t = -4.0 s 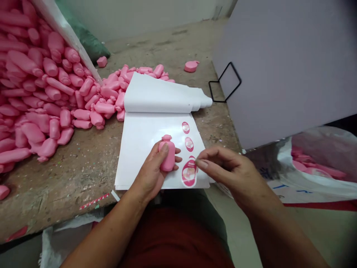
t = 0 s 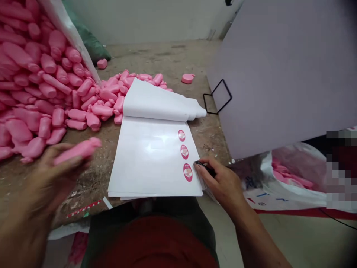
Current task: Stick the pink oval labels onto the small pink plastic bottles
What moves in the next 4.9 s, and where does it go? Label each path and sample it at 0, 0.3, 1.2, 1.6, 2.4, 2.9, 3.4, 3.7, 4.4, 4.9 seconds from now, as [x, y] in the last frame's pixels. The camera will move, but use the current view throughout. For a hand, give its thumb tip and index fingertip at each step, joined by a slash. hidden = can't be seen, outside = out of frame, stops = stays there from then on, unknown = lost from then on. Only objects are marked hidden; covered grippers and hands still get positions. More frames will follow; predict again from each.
pink oval label: [188, 173] [188, 173] [188, 173] [188, 173] [188, 173] [188, 173] [188, 173] [188, 173] [188, 173] [199, 171]
right hand: [197, 165]/[197, 163] [197, 165]/[194, 166] [196, 162]/[195, 169] [194, 162]/[192, 165] [197, 164]/[195, 169] [195, 164]/[193, 166] [200, 162]/[199, 165] [197, 164]/[197, 169] [189, 164]/[196, 169] [206, 160]/[213, 170]

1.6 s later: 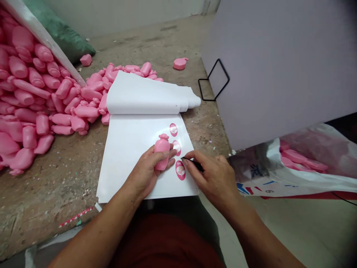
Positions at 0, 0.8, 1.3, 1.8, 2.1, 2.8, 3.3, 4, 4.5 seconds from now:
small pink plastic bottle: [162, 153] [163, 152] [161, 151] [160, 152] [160, 152] [158, 150] [159, 151] [146, 163] [150, 171]
pink oval label: [181, 170] [181, 170] [181, 170] [181, 170] [181, 170] [181, 170] [187, 171] [166, 179] [157, 180]
black pen-like tool: [196, 165] [196, 167] [199, 166] [204, 162] [199, 166] [195, 165] hidden hidden hidden
left hand: [170, 151]/[172, 143] [173, 153]/[175, 144] [167, 150]/[170, 143] [166, 150]/[170, 143] [167, 150]/[170, 144] [165, 148]/[166, 141] [169, 150]/[165, 142] [166, 171]/[155, 152] [143, 151]/[155, 152]
right hand: [185, 159]/[185, 162] [189, 161]/[188, 167] [188, 161]/[186, 162] [193, 158]/[192, 161] [190, 161]/[190, 166] [182, 161]/[190, 166] [193, 159]/[204, 169] [171, 173]/[180, 181] [164, 174]/[168, 178]

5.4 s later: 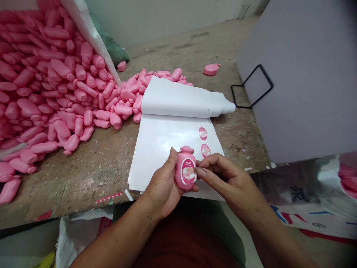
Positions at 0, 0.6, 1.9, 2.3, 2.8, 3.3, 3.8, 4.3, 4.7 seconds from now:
small pink plastic bottle: [185, 169] [185, 169] [186, 171] [186, 178] [150, 191] hidden hidden hidden hidden
small pink plastic bottle: [9, 191] [9, 191] [9, 191] [9, 191] [9, 191] outside [105, 178] [205, 162] [205, 164]
pink oval label: [189, 171] [188, 171] [186, 172] [187, 180] [151, 196] hidden hidden hidden hidden
black pen-like tool: hidden hidden [216, 164] [211, 166] [222, 168] [230, 170] [237, 172] [228, 152] [227, 149]
left hand: [172, 148]/[193, 152] [175, 149]/[192, 151] [193, 166]/[192, 155] [199, 183]/[196, 160] [151, 214]/[161, 181] [10, 178]/[20, 177] unknown
right hand: [195, 169]/[199, 172] [194, 167]/[198, 172] [202, 164]/[202, 159] [193, 166]/[197, 169] unknown

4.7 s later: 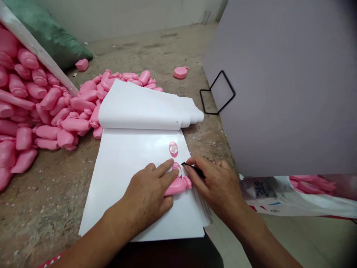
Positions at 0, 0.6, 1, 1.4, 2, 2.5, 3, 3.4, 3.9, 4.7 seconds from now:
small pink plastic bottle: [176, 186] [177, 188] [176, 188] [176, 188] [176, 188] [176, 189] [158, 161] [159, 163] [160, 160] [189, 197]
black pen-like tool: [196, 170] [195, 169] [196, 170] [195, 170] [197, 171] [197, 172] [193, 171] [195, 179] [201, 175] [200, 172]
left hand: [162, 193]/[178, 171] [162, 194]/[179, 175] [163, 195]/[179, 174] [164, 195]/[179, 174] [164, 195]/[179, 174] [164, 195]/[180, 176] [166, 171]/[165, 170] [163, 171]/[159, 170] [172, 169]/[169, 159] [176, 203]/[189, 190]
right hand: [188, 164]/[188, 168] [184, 164]/[183, 167] [188, 165]/[187, 168] [186, 164]/[185, 168] [188, 166]/[186, 169] [187, 166]/[187, 169] [180, 164]/[189, 170] [181, 172]/[190, 177] [188, 168]/[190, 170] [189, 167]/[188, 169]

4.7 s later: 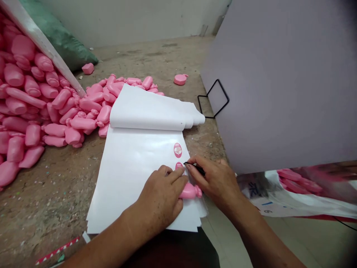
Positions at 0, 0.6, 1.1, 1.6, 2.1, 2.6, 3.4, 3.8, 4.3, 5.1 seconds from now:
small pink plastic bottle: [189, 191] [187, 193] [159, 157] [156, 159] [154, 177] [151, 206] [129, 199] [131, 198] [133, 204] [141, 204]
pink oval label: [180, 167] [180, 167] [180, 173] [179, 173] [182, 195] [157, 217] [152, 207] [155, 211] [153, 212] [146, 207]
black pen-like tool: [198, 168] [197, 167] [197, 173] [195, 172] [209, 192] [178, 208] [183, 204] [180, 212] [175, 211] [164, 203]
left hand: [176, 196]/[188, 185] [176, 196]/[189, 187] [169, 163]/[165, 155] [167, 165]/[162, 156] [166, 183]/[162, 169] [137, 183]/[160, 185] [152, 211]/[141, 184] [152, 214]/[143, 185] [135, 190]/[143, 180] [123, 179]/[151, 177]
right hand: [188, 164]/[188, 167] [185, 162]/[186, 166] [187, 168]/[191, 171] [182, 171]/[183, 172] [182, 195]/[190, 187] [160, 210]/[165, 190] [165, 205]/[166, 197] [158, 214]/[162, 215] [152, 216]/[157, 213] [144, 211]/[148, 204]

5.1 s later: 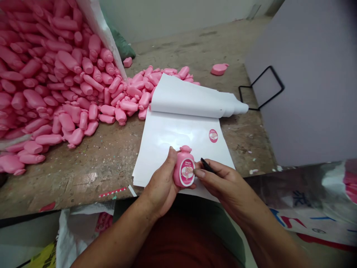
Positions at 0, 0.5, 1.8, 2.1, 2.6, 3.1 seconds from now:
black pen-like tool: [209, 167] [208, 167] [206, 167] [206, 168] [208, 170] [220, 170]
left hand: [171, 145]/[192, 149] [173, 145]/[192, 150] [191, 166]/[187, 151] [190, 170]/[188, 152] [194, 187]/[188, 150] [199, 182]/[190, 156]
right hand: [191, 169]/[190, 169] [190, 171]/[190, 170] [187, 170]/[187, 172] [188, 168]/[190, 173] [190, 169]/[190, 175] [200, 168]/[201, 167]

